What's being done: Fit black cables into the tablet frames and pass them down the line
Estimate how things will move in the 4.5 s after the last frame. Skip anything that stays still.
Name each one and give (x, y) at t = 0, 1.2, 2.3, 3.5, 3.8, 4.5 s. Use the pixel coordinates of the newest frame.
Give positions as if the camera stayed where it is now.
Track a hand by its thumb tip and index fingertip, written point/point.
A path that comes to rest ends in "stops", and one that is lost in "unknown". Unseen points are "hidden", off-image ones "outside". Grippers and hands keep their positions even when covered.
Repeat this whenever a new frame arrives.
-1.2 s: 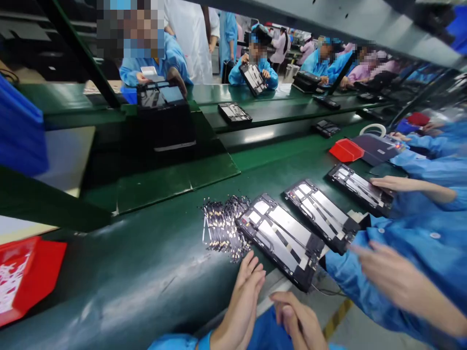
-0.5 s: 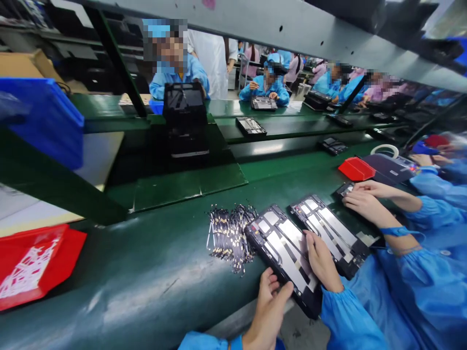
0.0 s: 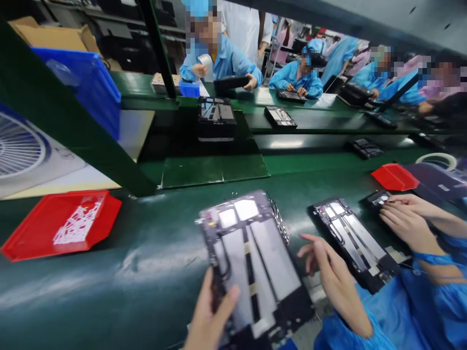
black tablet frame with silver panels: (252, 267) (183, 279) (185, 274) stops
thin black flex cable: hidden hidden (180, 288) (166, 287) (164, 288) outside
left hand: (233, 283)/(221, 261) (147, 328)/(130, 304) outside (146, 336)/(149, 326) (149, 339)/(151, 334) outside
right hand: (316, 245)/(300, 238) (253, 240)/(261, 249) (162, 321)/(161, 333) (167, 327)/(157, 333) (165, 328)/(157, 334) outside

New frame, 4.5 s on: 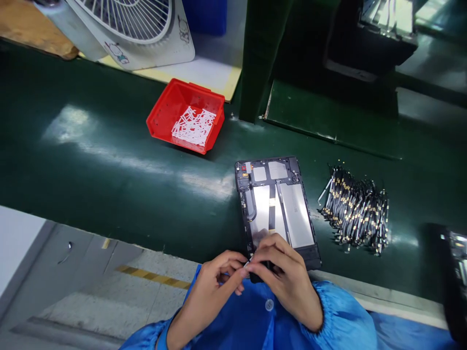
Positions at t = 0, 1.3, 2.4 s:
thin black flex cable: (250, 261) (250, 203) (260, 230)
left hand: (248, 267)/(247, 265) (250, 235)/(255, 233) (261, 217)/(270, 213)
right hand: (251, 265)/(253, 268) (259, 184)/(245, 163) (269, 252)/(260, 249)

